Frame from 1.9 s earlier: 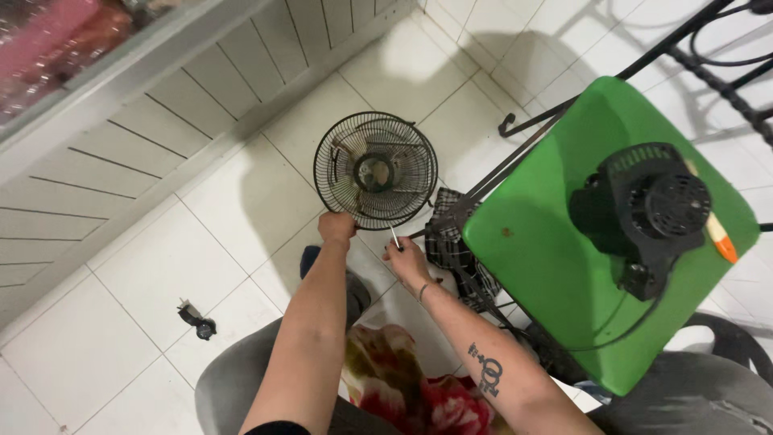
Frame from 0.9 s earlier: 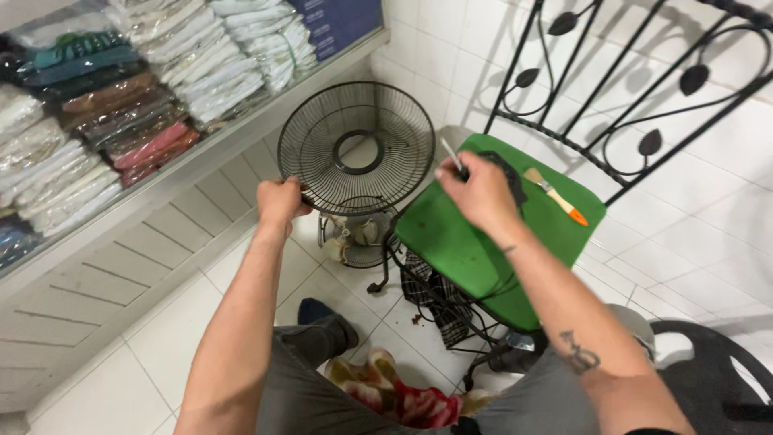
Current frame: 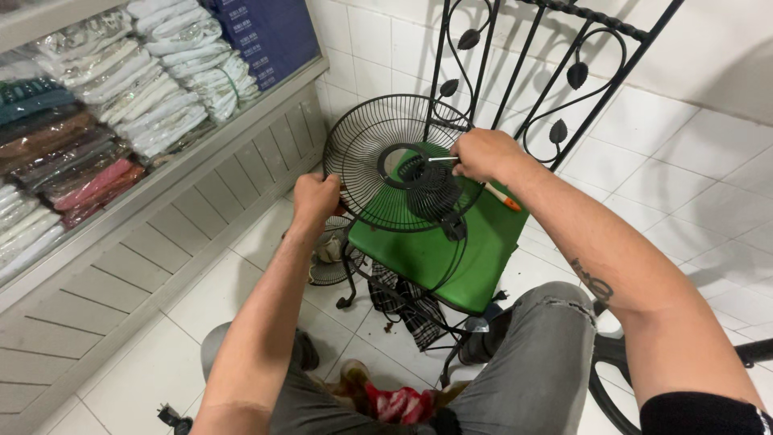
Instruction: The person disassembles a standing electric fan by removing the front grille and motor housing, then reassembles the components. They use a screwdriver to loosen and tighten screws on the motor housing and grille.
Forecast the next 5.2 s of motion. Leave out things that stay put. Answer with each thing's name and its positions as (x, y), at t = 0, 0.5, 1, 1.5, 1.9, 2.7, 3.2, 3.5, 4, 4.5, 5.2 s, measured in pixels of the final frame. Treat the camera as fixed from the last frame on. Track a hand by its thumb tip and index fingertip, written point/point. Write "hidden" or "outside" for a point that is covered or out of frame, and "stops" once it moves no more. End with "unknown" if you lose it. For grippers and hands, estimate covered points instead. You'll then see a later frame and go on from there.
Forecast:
black wire fan grille with open center ring: (400, 163) (408, 170) (413, 170) (419, 177) (427, 181) (444, 196) (441, 196) (435, 196) (436, 202) (438, 202) (443, 207)
black-handled screwdriver: (457, 158) (463, 154) (454, 165) (452, 175) (477, 142) (537, 157) (535, 159) (531, 157) (533, 167) (545, 176) (540, 164)
left hand: (335, 177)/(340, 189) (341, 180)/(344, 194) (347, 181)/(349, 194) (351, 185)/(353, 197) (359, 189)/(360, 204) (389, 215)/(390, 221) (365, 198)/(377, 215) (341, 194)/(371, 199) (359, 190)/(373, 187) (350, 169)/(360, 167) (380, 198)/(370, 180)
right hand: (459, 174)/(459, 166) (459, 172)/(462, 165) (454, 183)/(450, 174) (454, 189)/(454, 183) (469, 155)/(471, 146) (521, 153)/(522, 159) (518, 157)/(518, 162) (514, 156)/(513, 161) (515, 167)/(513, 172) (528, 177)/(527, 181) (523, 162)/(522, 165)

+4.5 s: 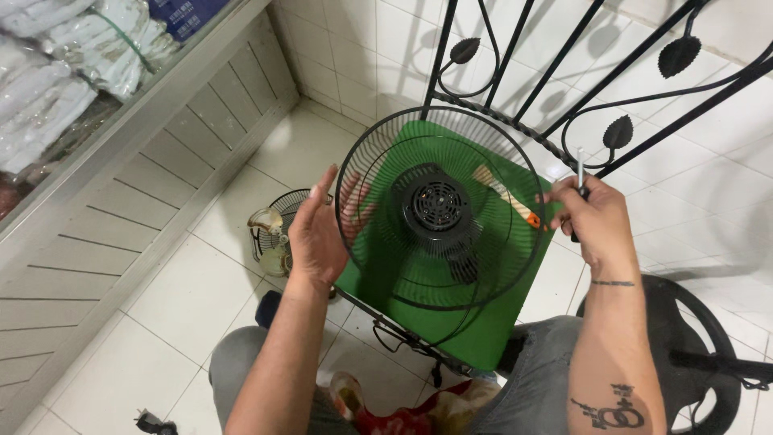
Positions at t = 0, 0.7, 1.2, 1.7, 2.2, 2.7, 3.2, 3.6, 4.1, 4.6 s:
black wire fan grille with open center ring: (440, 208) (445, 211) (445, 222) stops
black-handled screwdriver: (581, 187) (577, 172) (576, 170) (573, 173) (572, 172) (571, 184) (485, 253) (475, 256) (482, 238) (477, 237)
left hand: (323, 186)/(339, 167) (366, 216)/(353, 182) (356, 201)/(341, 170) (366, 237)/(355, 182) (366, 240)/(355, 183) (361, 208)/(338, 156) (438, 289)/(446, 267) (427, 266)/(426, 253) (397, 234)/(393, 221) (399, 233)/(394, 220)
right hand: (559, 187)/(556, 190) (554, 166)/(553, 169) (552, 166)/(553, 170) (548, 168)/(549, 172) (549, 168)/(548, 173) (541, 183)/(546, 182) (457, 271)/(460, 261) (451, 262)/(453, 260) (468, 258)/(468, 256) (463, 260)/(464, 256)

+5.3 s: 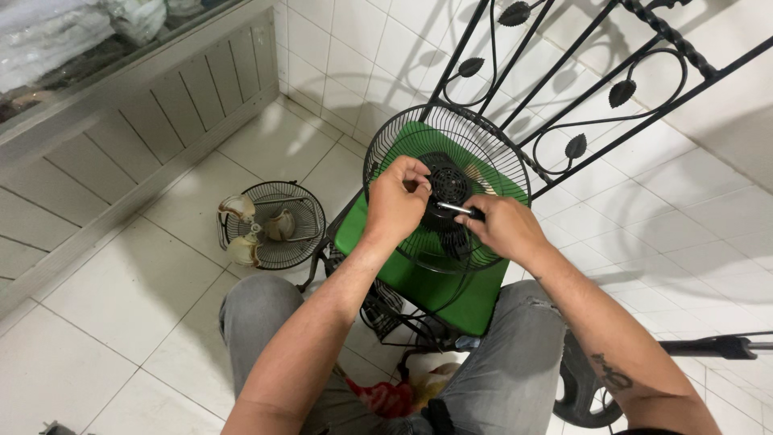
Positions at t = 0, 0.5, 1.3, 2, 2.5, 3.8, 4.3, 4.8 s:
black wire fan grille with open center ring: (447, 187) (447, 187) (447, 187) (447, 187) (447, 187) (436, 171) stops
black-handled screwdriver: (471, 213) (474, 209) (479, 203) (481, 198) (477, 195) (510, 178) (497, 183) (496, 182)
left hand: (425, 186)/(425, 175) (425, 184)/(424, 173) (425, 185)/(424, 174) (428, 186)/(427, 175) (430, 190)/(431, 178) (425, 177)/(432, 166) (445, 199)/(443, 155) (447, 199)/(446, 156)
right hand: (458, 223)/(467, 213) (463, 221)/(471, 216) (460, 218)/(462, 212) (462, 214)/(462, 211) (460, 210)/(468, 201) (504, 183)/(532, 160) (492, 187)/(519, 168) (491, 186)/(516, 167)

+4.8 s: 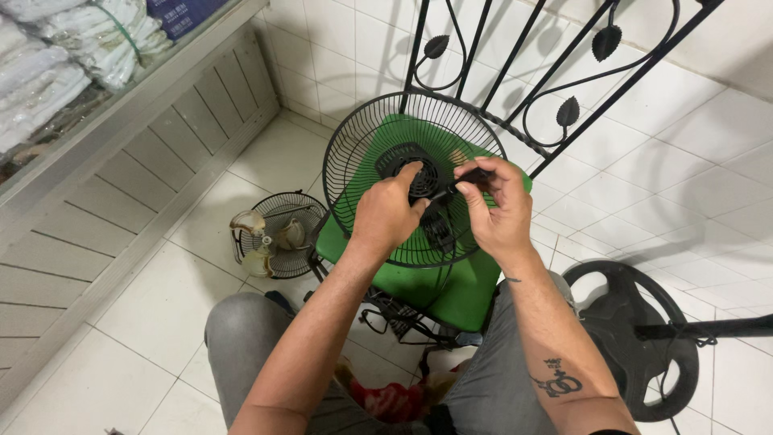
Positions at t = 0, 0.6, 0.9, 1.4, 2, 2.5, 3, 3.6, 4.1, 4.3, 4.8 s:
black-handled screwdriver: (464, 181) (451, 176) (446, 177) (446, 179) (443, 178) (449, 181) (456, 179) (449, 186) (454, 175) (459, 173) (453, 178)
right hand: (460, 186)/(480, 163) (446, 178)/(446, 148) (438, 181)/(437, 149) (442, 186)/(438, 143) (434, 185)/(441, 146) (435, 186)/(438, 146) (445, 186)/(451, 129) (437, 187)/(431, 146) (444, 179)/(450, 148) (443, 178)/(461, 147) (455, 184)/(446, 157)

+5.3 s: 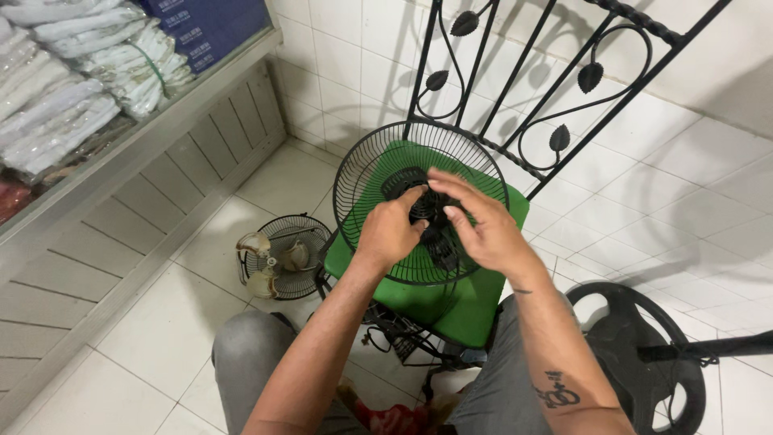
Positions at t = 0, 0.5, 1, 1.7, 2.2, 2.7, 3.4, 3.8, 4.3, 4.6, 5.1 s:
black wire fan grille with open center ring: (422, 202) (425, 200) (427, 199) (430, 214) (425, 212) (431, 222) (423, 219) stops
black-handled screwdriver: (448, 203) (459, 198) (465, 188) (513, 146) (501, 166) (493, 154) (517, 143) (521, 148) (493, 164) stops
left hand: (424, 224)/(422, 184) (403, 210)/(400, 174) (395, 204)/(401, 175) (366, 164)/(373, 132) (332, 187)/(348, 162) (324, 216)/(348, 204) (391, 176)/(391, 158) (370, 164)/(379, 151) (331, 159)/(364, 178) (337, 169)/(385, 193) (342, 175)/(387, 196)
right hand: (447, 211)/(436, 186) (448, 201)/(455, 177) (454, 191)/(463, 168) (498, 149)/(509, 134) (485, 175)/(489, 163) (475, 167)/(473, 149) (535, 114)/(533, 117) (541, 107)/(544, 109) (476, 164)/(475, 162) (480, 165)/(481, 162) (479, 167)/(480, 165)

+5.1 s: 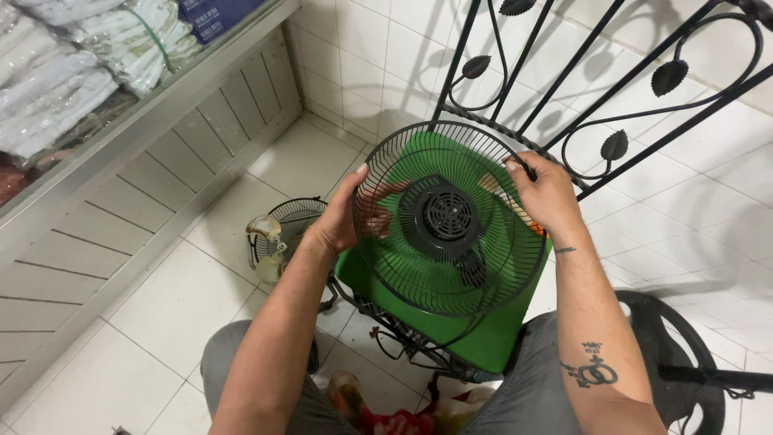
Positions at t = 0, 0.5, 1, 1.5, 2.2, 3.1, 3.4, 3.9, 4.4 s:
black-handled screwdriver: (524, 167) (585, 141) (495, 162) (492, 157) (508, 150) (504, 146) (498, 140) (464, 134) (448, 142)
left hand: (362, 165)/(407, 189) (328, 149)/(332, 118) (407, 137)/(394, 119) (410, 138)/(399, 122) (416, 138)/(403, 129) (424, 144)/(412, 134) (430, 165)/(431, 144) (436, 179)/(450, 142) (420, 176)/(439, 147)
right hand: (510, 165)/(510, 162) (598, 124)/(603, 113) (529, 175)/(554, 169) (528, 168)/(551, 160) (549, 154)/(569, 148) (544, 137)/(557, 133) (527, 123)/(546, 113) (461, 117)/(477, 97) (441, 134)/(454, 112)

